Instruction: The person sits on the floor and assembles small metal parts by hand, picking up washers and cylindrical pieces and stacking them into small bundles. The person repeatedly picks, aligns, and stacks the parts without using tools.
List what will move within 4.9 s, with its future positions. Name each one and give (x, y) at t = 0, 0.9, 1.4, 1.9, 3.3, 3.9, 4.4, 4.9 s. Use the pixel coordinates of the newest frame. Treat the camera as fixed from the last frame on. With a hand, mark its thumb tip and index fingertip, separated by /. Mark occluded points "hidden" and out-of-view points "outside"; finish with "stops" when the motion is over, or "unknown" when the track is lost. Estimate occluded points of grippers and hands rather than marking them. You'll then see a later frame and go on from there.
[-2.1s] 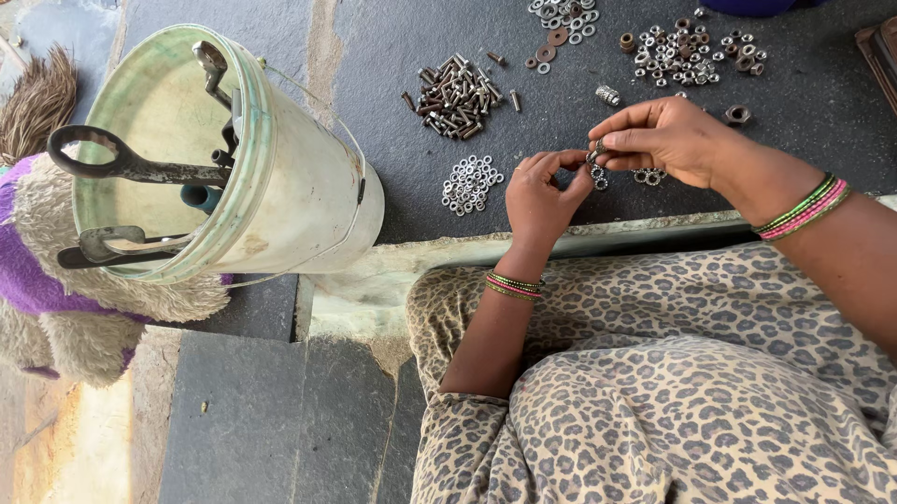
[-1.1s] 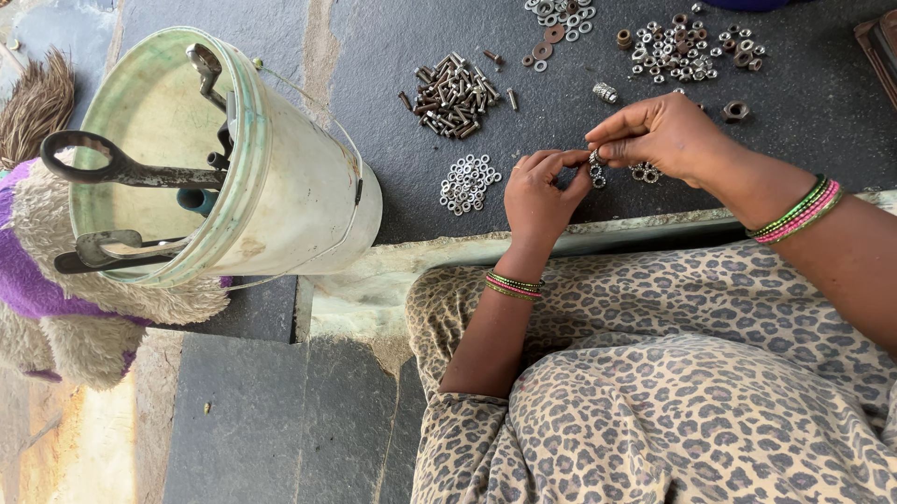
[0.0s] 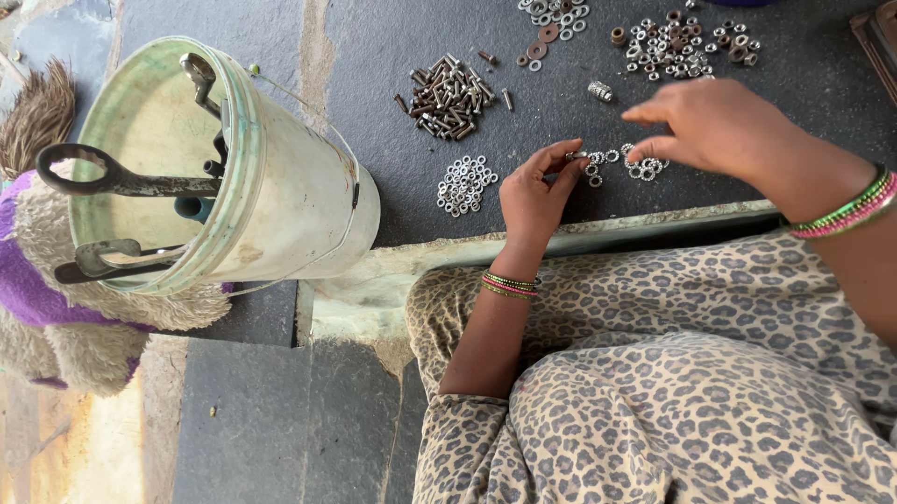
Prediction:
right hand: (629, 158)/(626, 114) (623, 168)/(618, 141) (629, 157)/(626, 146) (609, 128)/(607, 121) (595, 134)/(596, 120) (647, 174)/(655, 156) (614, 151)/(608, 136) (599, 142)/(595, 134)

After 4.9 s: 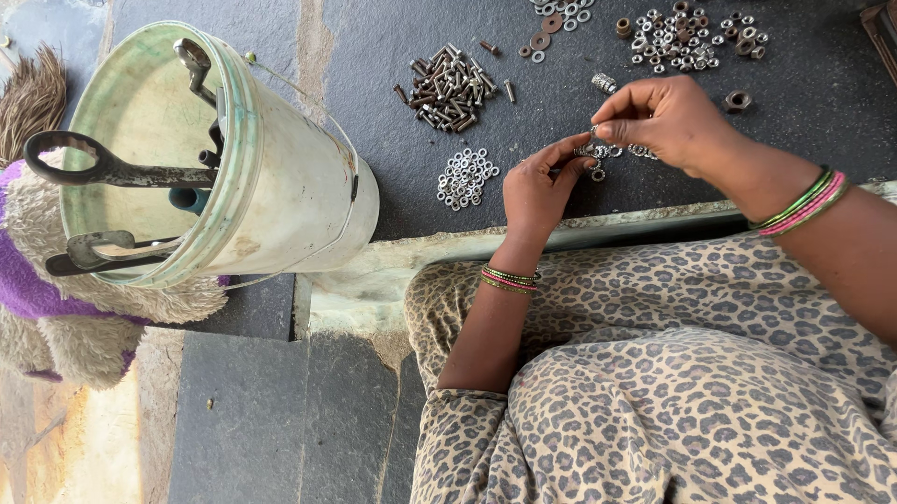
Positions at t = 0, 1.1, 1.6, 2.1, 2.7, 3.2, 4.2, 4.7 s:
bolt with toothed washers: (584, 148) (580, 151) (581, 151) (589, 159) (583, 147) (586, 151) (570, 141) (568, 140)
left hand: (593, 161)/(587, 137) (586, 164)/(579, 138) (582, 163)/(578, 140) (586, 165)/(587, 145) (580, 158)/(582, 136) (583, 157)/(583, 138) (568, 153)/(566, 130) (565, 151)/(563, 131)
right hand: (600, 135)/(597, 127) (684, 75)/(700, 63) (598, 158)/(587, 141) (612, 162)/(599, 151) (596, 165)/(617, 144) (608, 151)/(595, 143) (612, 139)/(593, 129) (603, 153)/(586, 143)

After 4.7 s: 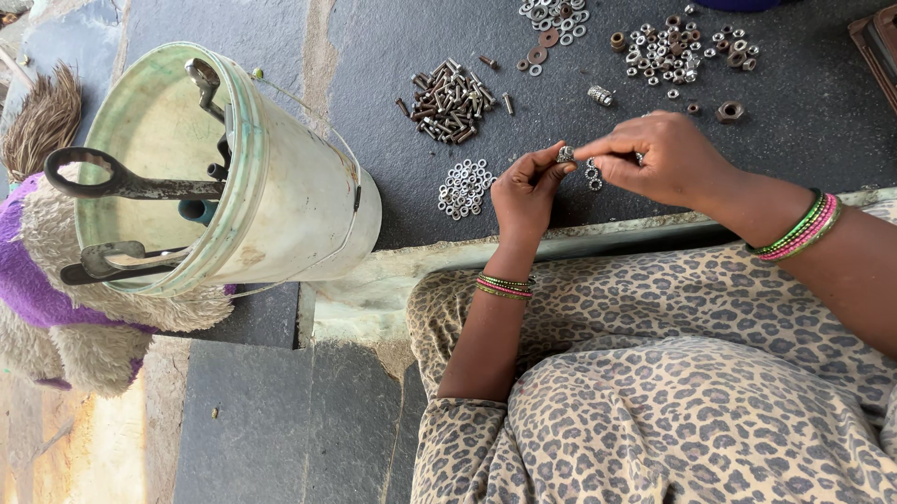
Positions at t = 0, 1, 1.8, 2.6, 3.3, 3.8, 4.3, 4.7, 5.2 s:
bolt with toothed washers: (565, 154) (573, 158) (614, 120) (600, 113) stops
small steel bolt: (507, 104) (507, 104) (507, 104) (529, 161) (548, 187) (553, 182) stops
left hand: (563, 165)/(561, 145) (569, 168)/(571, 150) (526, 141)/(531, 120) (538, 164)/(532, 153) (552, 186)/(548, 178) stops
right hand: (599, 167)/(583, 158) (589, 170)/(589, 149) (623, 134)/(627, 122) (623, 159)/(616, 144) (602, 161)/(600, 149) (569, 175)/(565, 161) (604, 168)/(605, 155) (583, 168)/(579, 153) (591, 157)/(589, 139)

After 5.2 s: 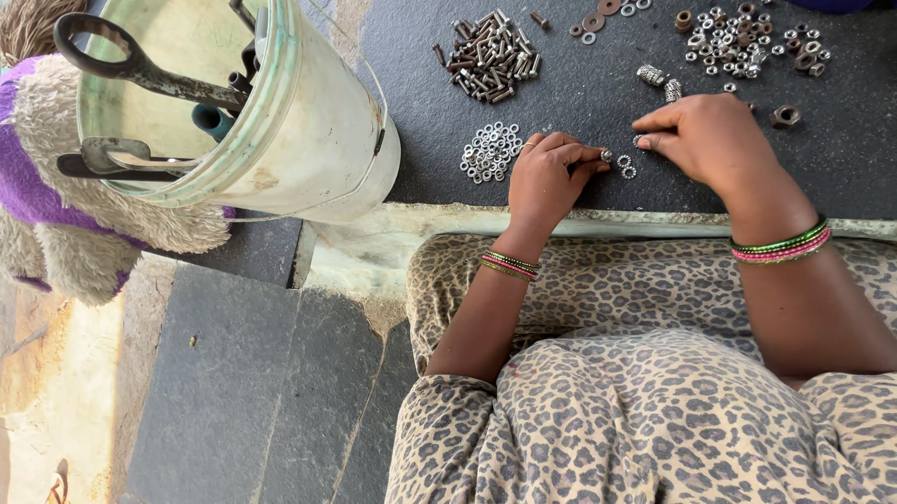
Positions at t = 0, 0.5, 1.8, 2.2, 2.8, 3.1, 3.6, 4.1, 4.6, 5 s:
small steel bolt: (605, 155) (609, 154) (603, 153) (594, 156) (589, 149) (580, 158) (585, 155) (588, 156) (585, 161) (569, 137)
small silver nut: (729, 87) (729, 87) (729, 87) (729, 87) (729, 87) (729, 87) (724, 90) (606, 148) (590, 160) (571, 136)
toothed lock washer: (628, 172) (628, 172) (607, 152) hidden hidden hidden hidden hidden hidden hidden
left hand: (598, 164)/(598, 152) (605, 163)/(599, 152) (605, 160)/(595, 149) (599, 159)/(588, 150) (607, 171)/(594, 129) (590, 168)/(586, 143) (590, 167)/(588, 141) (589, 164)/(588, 140) (584, 164)/(586, 142) (573, 149)/(572, 129)
right hand: (639, 143)/(640, 124) (629, 163)/(626, 149) (614, 161)/(618, 150) (597, 155)/(603, 145) (599, 148)/(603, 139) (599, 150)/(605, 141) (710, 100)/(725, 84) (613, 161)/(611, 144) (587, 163)/(614, 156) (662, 98)/(633, 133)

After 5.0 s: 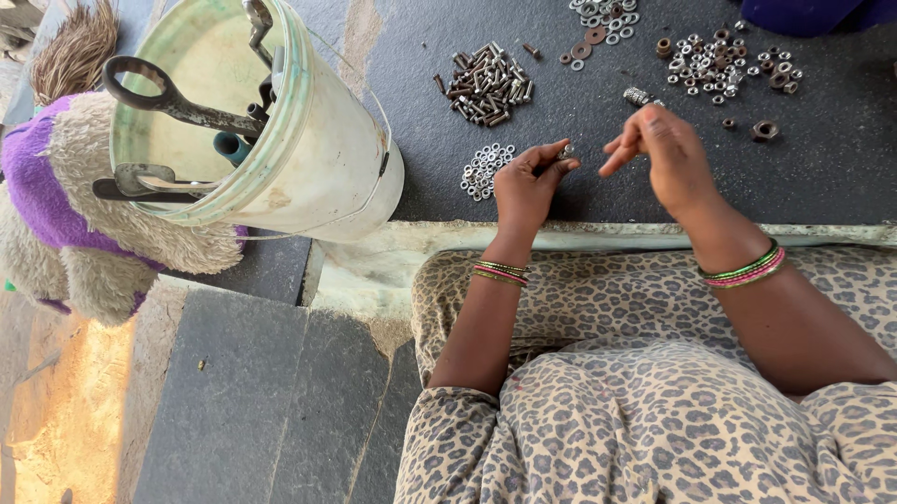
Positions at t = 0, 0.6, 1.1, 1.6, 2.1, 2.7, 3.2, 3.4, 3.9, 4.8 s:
small steel bolt: (566, 151) (582, 163) (602, 169) (593, 168) (601, 167) (601, 169) (606, 158) (625, 132) hidden hidden
pile of small silver washers: (485, 171) (485, 171) (485, 171) (485, 171) (485, 171) (485, 171) (485, 171) (485, 171) (485, 171) (572, 154)
small silver nut: (568, 148) (588, 160) (605, 169) (604, 167) (603, 165) (604, 168) hidden hidden hidden hidden
left hand: (571, 162)/(569, 143) (583, 170)/(577, 151) (590, 179)/(593, 157) (588, 177)/(592, 163) (590, 176)/(593, 163) (591, 178)/(593, 164) (592, 184)/(593, 156) (592, 184)/(590, 163) (530, 171)/(491, 141) (578, 173)/(573, 129)
right hand: (651, 112)/(627, 146) (586, 171)/(582, 152) (612, 178)/(615, 168) (593, 178)/(606, 141) (607, 174)/(604, 127) (609, 172)/(607, 129) (616, 167)/(615, 151) (626, 152)/(637, 128) (607, 130)/(636, 103) (704, 54)/(698, 73)

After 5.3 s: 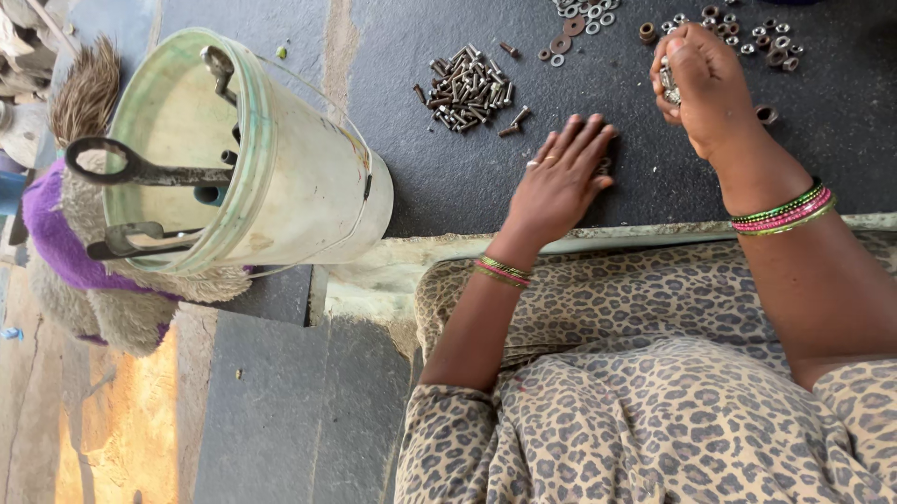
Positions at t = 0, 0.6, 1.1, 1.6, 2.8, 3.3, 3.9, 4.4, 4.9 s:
small steel bolt: (520, 115) (520, 115) (520, 115) (520, 115) (523, 124) (537, 135) (557, 138) (565, 142) (568, 154)
left hand: (612, 179)/(608, 126) (467, 180)/(493, 154) (433, 148)/(427, 161) (451, 156)/(446, 156) (517, 116)/(523, 100) (534, 143)/(534, 124) (552, 151)/(557, 135) (560, 148)/(565, 133) (580, 158)/(582, 146)
right hand: (671, 45)/(662, 72) (491, 192)/(514, 171) (532, 241)/(526, 179) (543, 198)/(543, 145) (573, 206)/(561, 179) (621, 216)/(611, 130) (612, 182)/(611, 154) (610, 173)/(608, 161) (615, 152)/(610, 139)

